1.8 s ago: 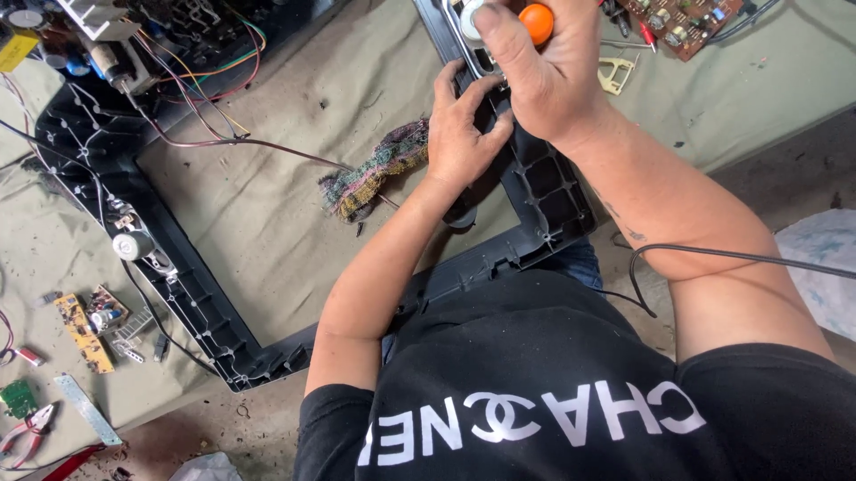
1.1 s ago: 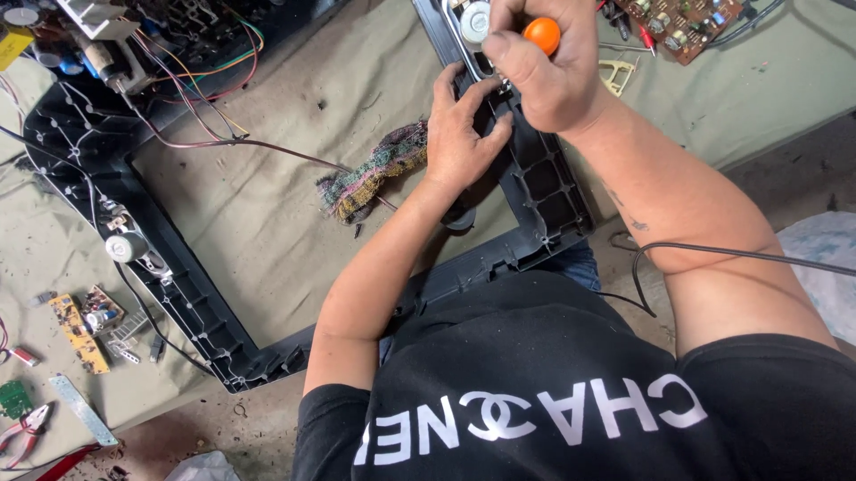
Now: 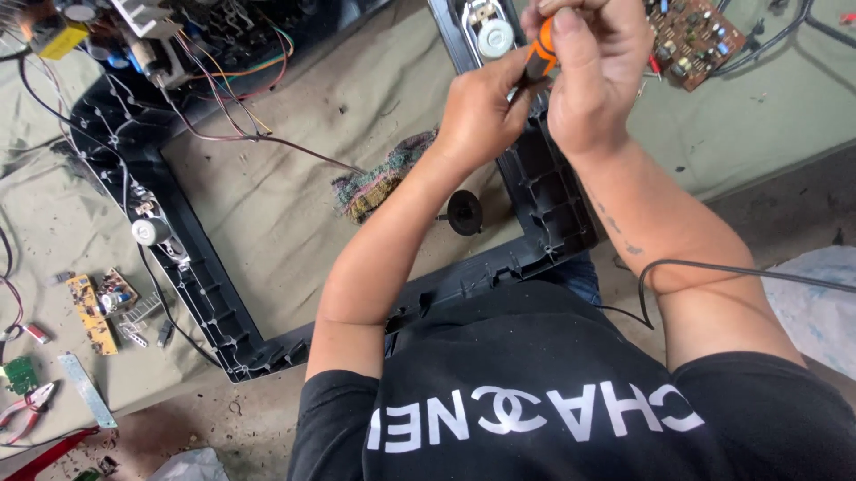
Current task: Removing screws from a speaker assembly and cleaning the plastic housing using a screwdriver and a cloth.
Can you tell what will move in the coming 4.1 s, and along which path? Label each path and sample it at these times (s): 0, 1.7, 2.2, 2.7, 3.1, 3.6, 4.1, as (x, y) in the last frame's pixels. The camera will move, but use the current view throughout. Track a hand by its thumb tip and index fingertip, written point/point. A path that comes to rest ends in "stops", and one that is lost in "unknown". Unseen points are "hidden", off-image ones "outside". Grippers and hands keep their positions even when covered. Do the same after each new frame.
orange and black screwdriver: (542, 51) (544, 35) (541, 48) (537, 76) (534, 77) (530, 78) (525, 80)
left hand: (529, 90)/(545, 55) (531, 77)/(535, 52) (554, 82)/(542, 71) (535, 89)/(529, 88) (522, 108)/(517, 115) (527, 104)/(503, 102) (520, 120)/(504, 79)
right hand: (558, 20)/(535, 28) (506, 46)/(523, 17) (533, 47)/(537, 33) (545, 15)/(528, 59) (516, 64)/(493, 82) (523, 29)/(505, 69) (511, 21)/(498, 59)

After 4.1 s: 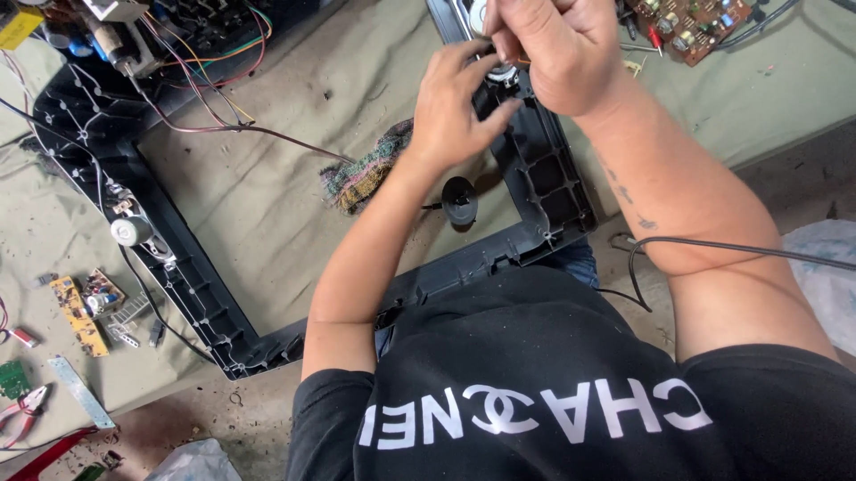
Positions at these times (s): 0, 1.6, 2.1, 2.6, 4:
orange and black screwdriver: (522, 56) hidden hidden hidden (545, 20)
left hand: (515, 100)/(497, 56) (535, 68)/(518, 67) (526, 80)/(534, 69) (507, 77)/(526, 61) (525, 65)/(547, 33)

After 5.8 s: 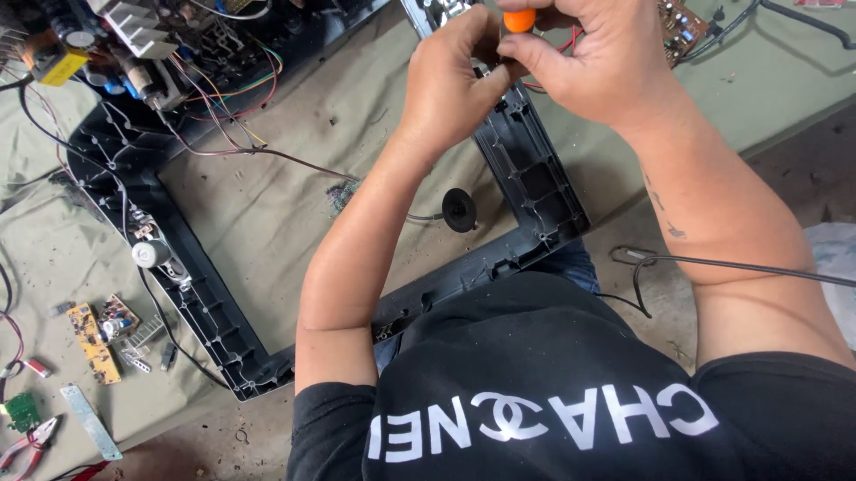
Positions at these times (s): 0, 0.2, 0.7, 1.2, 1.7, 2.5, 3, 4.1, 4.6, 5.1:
orange and black screwdriver: (516, 23) (523, 21) (518, 35) (532, 30) (519, 37) (514, 41) (511, 35) (508, 29) (513, 28) (524, 27)
left hand: (517, 63)/(503, 54) (499, 71)/(525, 33) (510, 76)/(524, 51) (522, 74)/(523, 16) (518, 70)/(539, 37) (507, 76)/(519, 64) (506, 72)/(527, 33) (506, 66)/(513, 43) (507, 70)/(513, 40) (510, 69)/(522, 31)
right hand: (504, 41)/(517, 19) (506, 39)/(521, 17) (507, 38)/(507, 8) (511, 42)/(520, 10) (504, 51)/(521, 22) (501, 50)/(496, 9) (512, 42)/(508, 11) (505, 33)/(494, 5) (501, 39)/(500, 8) unknown

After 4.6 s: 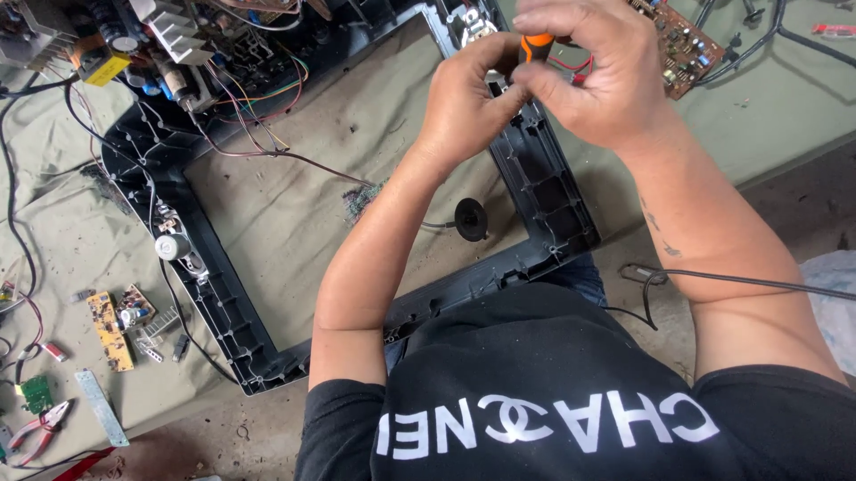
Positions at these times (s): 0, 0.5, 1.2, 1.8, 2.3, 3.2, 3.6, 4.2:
orange and black screwdriver: (534, 47) (544, 46) (557, 46) (643, 44) (661, 91) (635, 113) stops
multicolored knitted cloth: (360, 200) (360, 200) (360, 200) (360, 200) (360, 200) (360, 200) (360, 200) (358, 170)
cable with black rubber suction cap: (432, 224) (432, 224) (432, 224) (432, 224) (432, 224) (432, 224) (432, 224) (399, 184)
small metal screw: hidden hidden hidden hidden (506, 96) (352, 134) hidden hidden
left hand: (525, 86)/(532, 57) (528, 84)/(542, 49) (516, 119)/(512, 111) (515, 114)/(513, 113) (504, 102)/(505, 103) (353, 137)/(355, 124) (345, 123)/(348, 114) (345, 118)/(350, 111)

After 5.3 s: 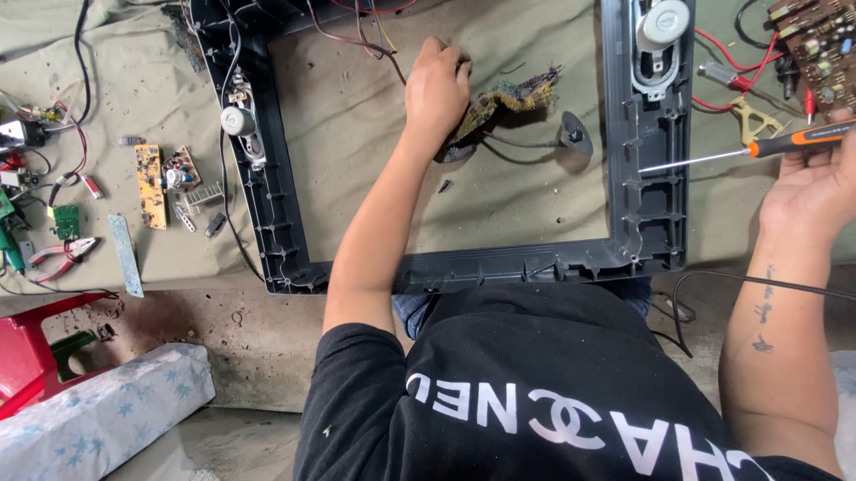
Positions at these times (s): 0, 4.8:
left hand: (466, 64)/(463, 69) (676, 78)/(693, 7)

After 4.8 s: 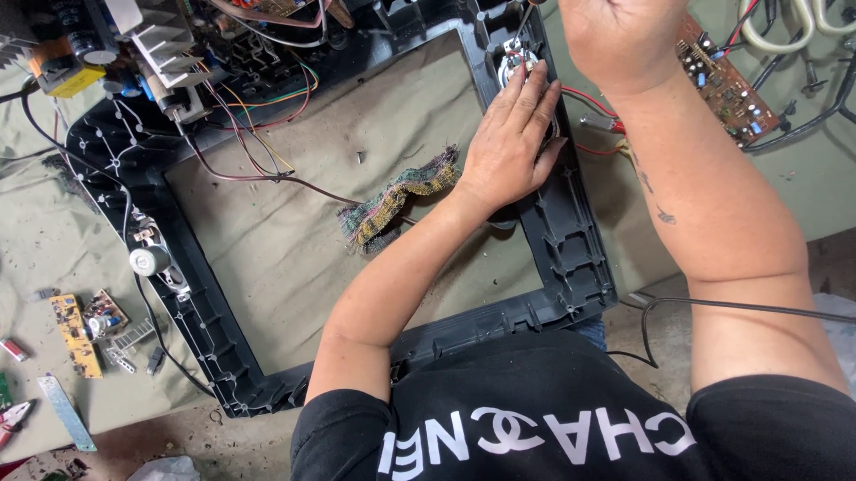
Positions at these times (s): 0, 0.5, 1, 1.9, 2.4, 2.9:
left hand: (562, 138)/(556, 82) (564, 139)/(557, 85) (562, 139)/(556, 85) (562, 140)/(558, 86) (561, 133)/(558, 80) (541, 120)/(534, 98)

